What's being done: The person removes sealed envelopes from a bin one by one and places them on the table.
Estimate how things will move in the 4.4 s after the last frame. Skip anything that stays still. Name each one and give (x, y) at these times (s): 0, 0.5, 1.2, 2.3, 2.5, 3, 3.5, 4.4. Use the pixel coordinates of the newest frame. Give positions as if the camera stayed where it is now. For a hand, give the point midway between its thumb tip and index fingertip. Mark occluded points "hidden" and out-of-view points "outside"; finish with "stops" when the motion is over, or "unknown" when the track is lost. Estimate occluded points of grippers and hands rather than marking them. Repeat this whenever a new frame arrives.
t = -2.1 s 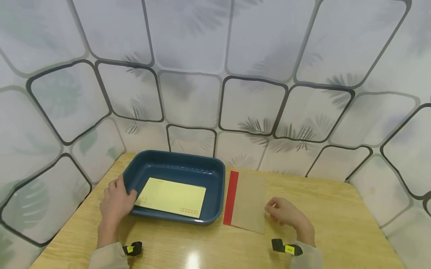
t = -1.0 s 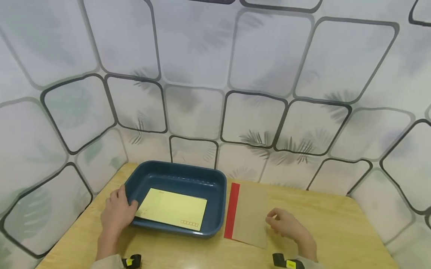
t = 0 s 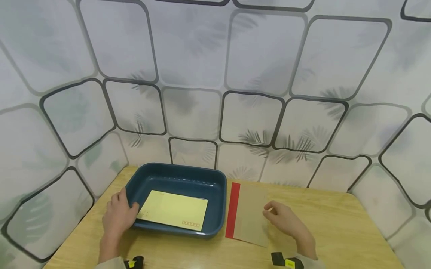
right hand: (263, 211) (259, 210) (249, 207) (195, 204) (191, 205) (186, 202) (177, 205) (179, 212)

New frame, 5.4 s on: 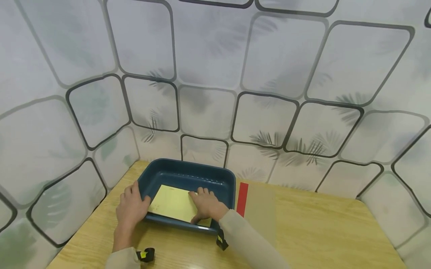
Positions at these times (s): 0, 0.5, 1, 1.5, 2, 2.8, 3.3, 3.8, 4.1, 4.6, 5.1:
yellow envelope: (181, 205) (181, 204) (182, 202) (184, 202) (184, 197) (194, 191) (198, 188) (202, 182) (210, 178) (224, 185) (241, 189)
right hand: (190, 208) (190, 208) (192, 205) (197, 193) (196, 190) (208, 183) (212, 178) (219, 177) (227, 178) (241, 183) (254, 189)

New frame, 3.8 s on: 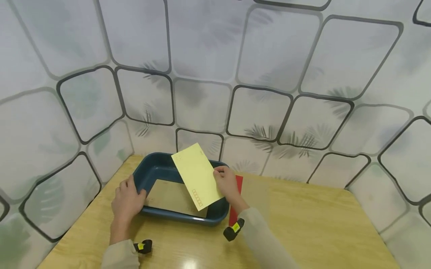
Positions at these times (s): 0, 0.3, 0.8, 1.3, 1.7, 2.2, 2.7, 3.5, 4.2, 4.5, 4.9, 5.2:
yellow envelope: (198, 176) (206, 172) (220, 178) (236, 182) (250, 185) (266, 186) (270, 191) (265, 202) (263, 204) stops
right hand: (214, 171) (222, 171) (236, 176) (249, 181) (263, 186) (278, 191) (282, 194) (280, 203) (278, 205) (278, 205) (282, 202) (284, 202)

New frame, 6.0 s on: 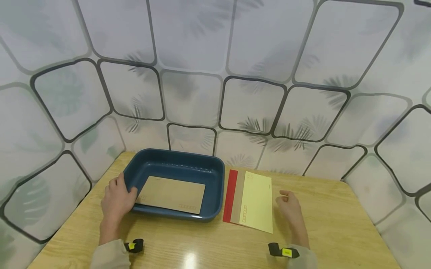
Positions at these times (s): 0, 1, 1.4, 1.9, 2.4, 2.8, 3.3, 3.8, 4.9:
right hand: (279, 195) (274, 191) (266, 188) (251, 188) (231, 189) (216, 193) (204, 197) (195, 198) (187, 200)

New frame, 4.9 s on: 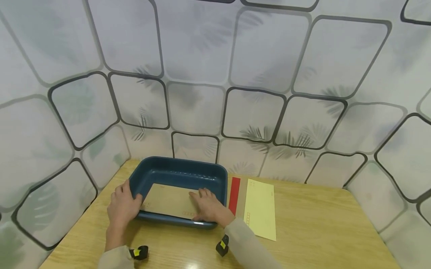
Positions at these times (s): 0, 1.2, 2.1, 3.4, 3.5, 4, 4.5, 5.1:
brown paper envelope: (175, 202) (175, 202) (175, 201) (174, 198) (176, 196) (184, 193) (193, 183) (212, 185)
right hand: (191, 206) (191, 204) (192, 206) (191, 189) (192, 188) (200, 186) (214, 183) (232, 188)

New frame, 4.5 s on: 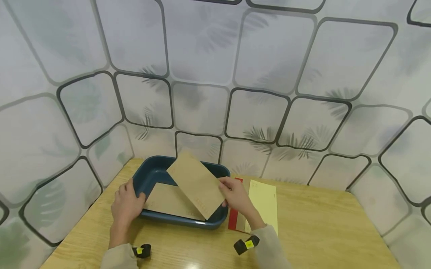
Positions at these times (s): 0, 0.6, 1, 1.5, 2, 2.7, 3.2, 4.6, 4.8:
brown paper envelope: (196, 183) (215, 185) (229, 181) (243, 176) (250, 177) (266, 181) (269, 185) (276, 204) (275, 205)
right hand: (217, 183) (235, 188) (245, 191) (255, 193) (258, 195) (275, 201) (282, 203) (290, 212) (287, 216)

